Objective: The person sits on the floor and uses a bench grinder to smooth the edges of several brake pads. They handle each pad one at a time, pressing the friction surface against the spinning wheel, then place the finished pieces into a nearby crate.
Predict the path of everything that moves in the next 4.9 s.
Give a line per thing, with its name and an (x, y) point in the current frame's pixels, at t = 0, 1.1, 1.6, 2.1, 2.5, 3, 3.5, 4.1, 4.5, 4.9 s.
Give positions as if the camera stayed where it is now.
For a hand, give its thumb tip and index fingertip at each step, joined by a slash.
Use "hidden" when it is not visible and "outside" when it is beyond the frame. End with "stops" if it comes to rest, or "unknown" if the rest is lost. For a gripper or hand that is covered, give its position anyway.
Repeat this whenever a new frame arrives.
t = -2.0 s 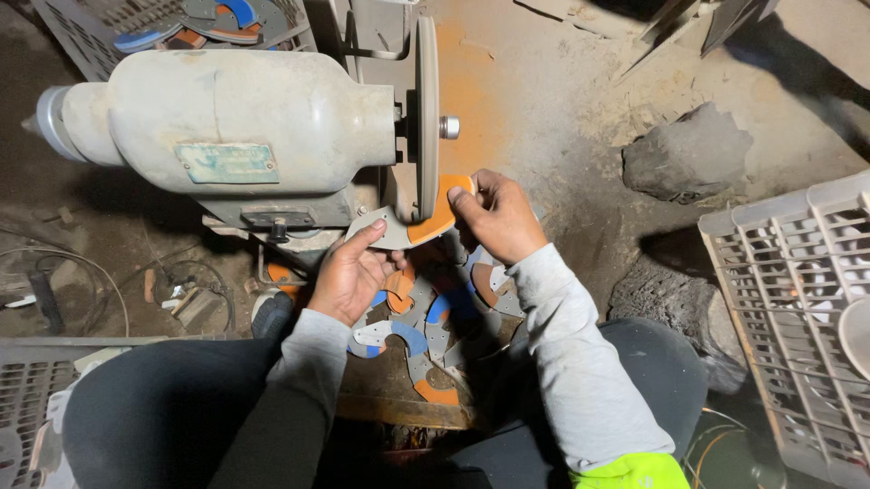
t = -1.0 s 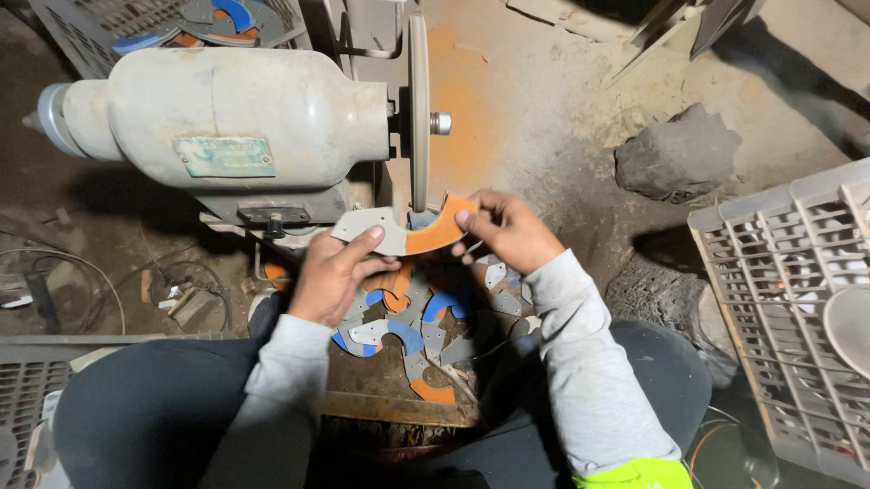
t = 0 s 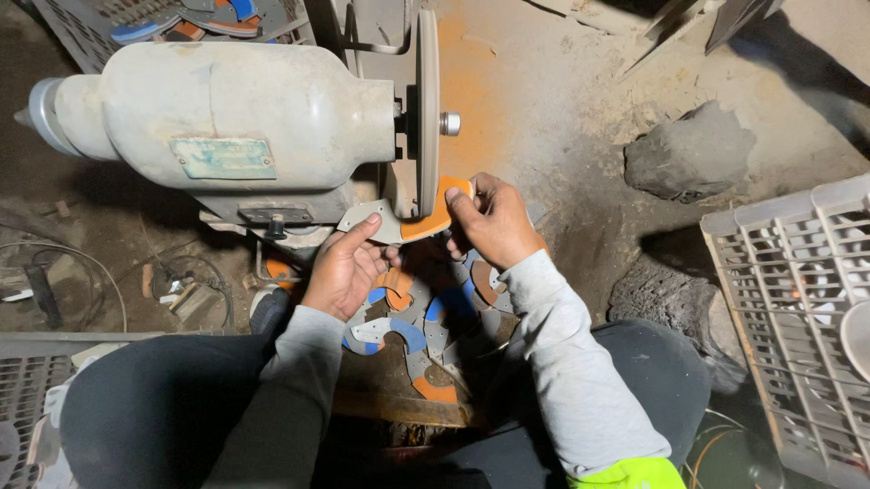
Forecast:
curved orange and grey brake pad: (406, 231) (424, 234) (431, 225) (415, 233) (415, 243) (429, 226) (424, 229) (438, 227) (436, 224) (425, 227)
left hand: (374, 216)/(393, 222) (390, 231)/(412, 231) (397, 224)/(419, 225) (384, 226)/(402, 227) (399, 258)/(403, 241) (396, 225)/(418, 230) (392, 222)/(408, 224) (409, 232)/(434, 232) (406, 230)/(432, 229) (393, 229)/(416, 232)
right hand: (451, 192)/(456, 209) (472, 192)/(474, 202) (470, 174)/(474, 186) (460, 189)/(464, 200) (467, 221)/(461, 216) (471, 178)/(473, 187) (467, 182)/(470, 194) (469, 171)/(473, 175) (465, 167)/(470, 173) (457, 178)/(458, 182)

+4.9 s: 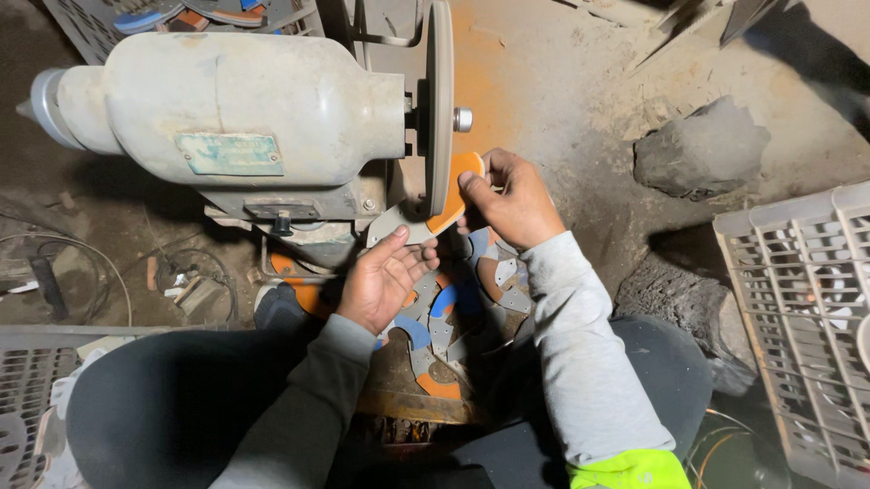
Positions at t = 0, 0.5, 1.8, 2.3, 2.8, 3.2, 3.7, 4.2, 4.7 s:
curved orange and grey brake pad: (431, 227) (411, 249) (405, 262) (432, 257) (423, 243) (413, 264) (444, 229) (439, 230) (415, 258)
left hand: (399, 228)/(422, 231) (389, 248)/(395, 243) (385, 278)/(384, 265) (423, 281)/(421, 267) (408, 258)/(406, 251) (402, 277)/(402, 255) (430, 255)/(424, 262) (424, 253)/(419, 256) (393, 273)/(396, 269)
right hand: (465, 177)/(466, 181) (463, 237)/(457, 230) (455, 262)/(443, 246) (466, 217)/(460, 205) (449, 204)/(449, 196) (445, 235)/(444, 224) (465, 193)/(473, 154) (459, 193)/(465, 159) (443, 232)/(450, 215)

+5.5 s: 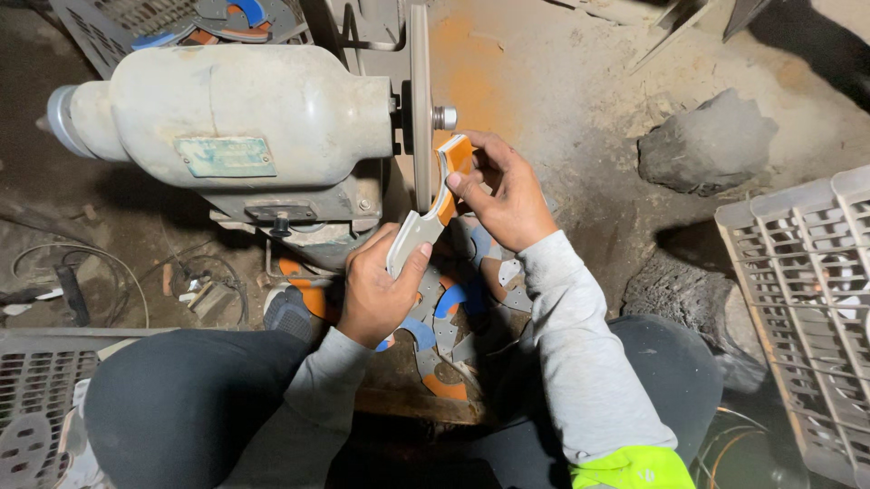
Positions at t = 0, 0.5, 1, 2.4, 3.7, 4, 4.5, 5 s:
curved orange and grey brake pad: (438, 220) (426, 229) (406, 259) (396, 250) (412, 257) (420, 254) (433, 229) (432, 215)
left hand: (426, 245)/(426, 241) (407, 249)/(406, 251) (386, 269)/(390, 261) (381, 251)/(378, 242) (403, 282)/(402, 265) (418, 313)/(424, 273) (419, 253)/(417, 251) (418, 236)/(416, 240)
right hand: (451, 181)/(458, 142) (445, 193)/(451, 162) (433, 232)/(438, 216) (436, 229)/(442, 220) (445, 239)/(448, 219) (463, 240)/(457, 201) (456, 195)/(462, 164) (452, 179)/(461, 146)

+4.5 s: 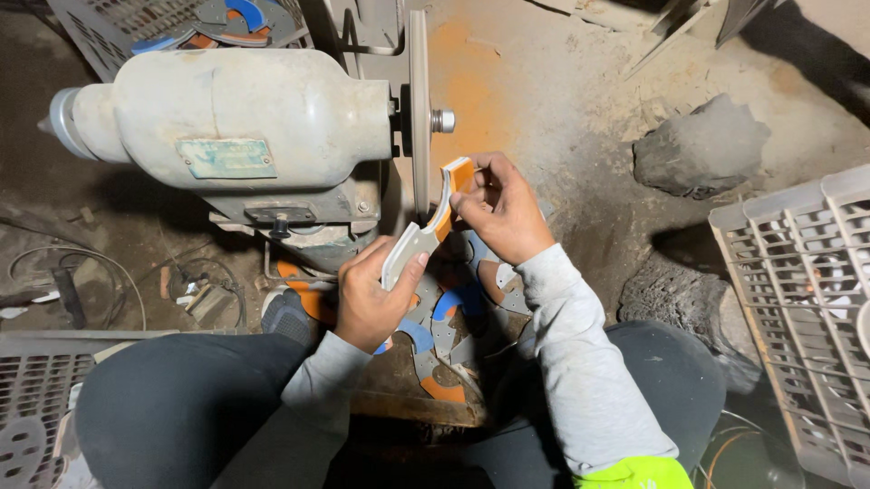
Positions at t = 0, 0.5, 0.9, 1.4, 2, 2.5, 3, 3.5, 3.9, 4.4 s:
curved orange and grey brake pad: (434, 232) (433, 218) (415, 235) (399, 250) (429, 239) (427, 222) (386, 242) (392, 312) (444, 321) (470, 299)
left hand: (420, 256)/(418, 254) (419, 239)/(417, 244) (394, 245)/(400, 238) (383, 258)/(388, 242) (415, 259)/(418, 249) (408, 237)/(412, 240) (364, 228)/(368, 222) (387, 375)/(395, 333) (434, 367)/(428, 342) (427, 323)/(429, 316)
right hand: (457, 199)/(463, 169) (453, 183)/(461, 151) (437, 200)/(449, 177) (436, 243)/(436, 227) (458, 205)/(465, 183) (452, 186)/(463, 163) (422, 218)/(443, 217) (455, 305)/(454, 259) (460, 325)/(476, 275) (523, 244)/(504, 252)

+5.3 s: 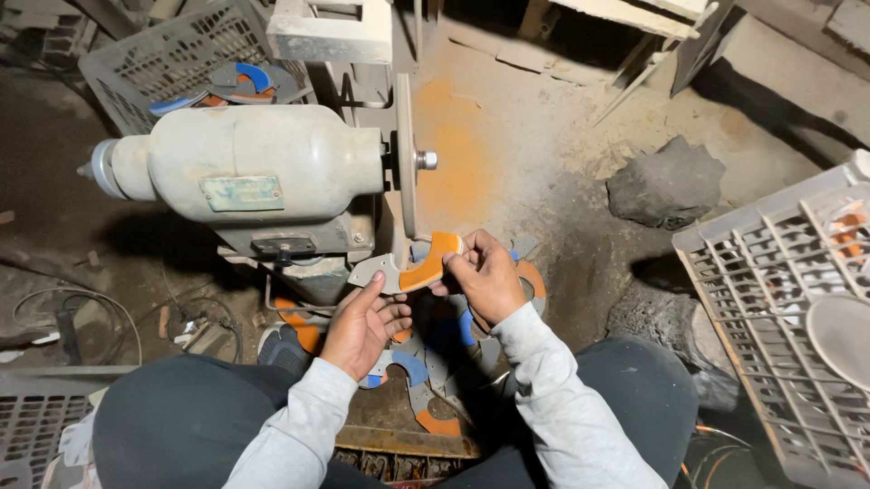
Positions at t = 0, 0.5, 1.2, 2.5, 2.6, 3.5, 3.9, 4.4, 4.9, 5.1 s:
curved orange and grey brake pad: (404, 280) (392, 281) (390, 274) (403, 254) (398, 258) (379, 281) (390, 271) (385, 266) (380, 276) (385, 281)
left hand: (377, 278)/(394, 283) (370, 278)/(386, 279) (370, 272)/(385, 274) (381, 257)/(396, 260) (376, 259)/(390, 263) (362, 283)/(365, 269) (365, 265)/(376, 264) (363, 261)/(374, 263) (360, 264)/(369, 269) (366, 277)/(373, 272)
right hand: (449, 253)/(454, 255) (433, 251)/(436, 248) (430, 243)/(434, 243) (439, 213)/(443, 216) (437, 221)/(441, 225) (433, 281)/(428, 273) (439, 248)/(441, 252) (429, 238)/(434, 242) (428, 263)/(440, 270) (440, 279)/(441, 272)

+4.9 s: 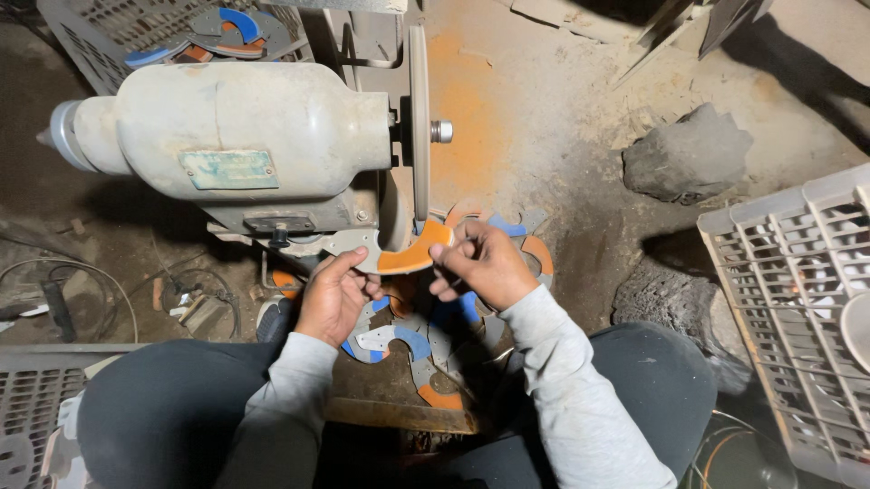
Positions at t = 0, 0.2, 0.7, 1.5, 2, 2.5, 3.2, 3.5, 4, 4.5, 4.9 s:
curved orange and grey brake pad: (383, 261) (390, 267) (401, 251) (379, 262) (404, 281) (395, 277) (422, 276) (457, 298) (505, 306) (477, 280) (428, 246)
left hand: (362, 247)/(371, 252) (369, 263)/(376, 257) (375, 249)/(390, 249) (357, 254)/(364, 260) (382, 300)/(391, 278) (373, 275)/(369, 253) (384, 293)/(386, 274) (422, 320)/(435, 310) (489, 358)/(499, 350) (437, 292)/(447, 281) (390, 249)/(399, 241)
right hand: (437, 249)/(451, 256) (450, 266)/(451, 258) (452, 220)/(454, 227) (435, 244)/(447, 253) (458, 273)/(452, 250) (458, 279)/(460, 271) (479, 261)/(482, 248) (513, 258)/(490, 248) (521, 264)/(503, 247) (511, 244)/(509, 244) (463, 210)/(463, 214)

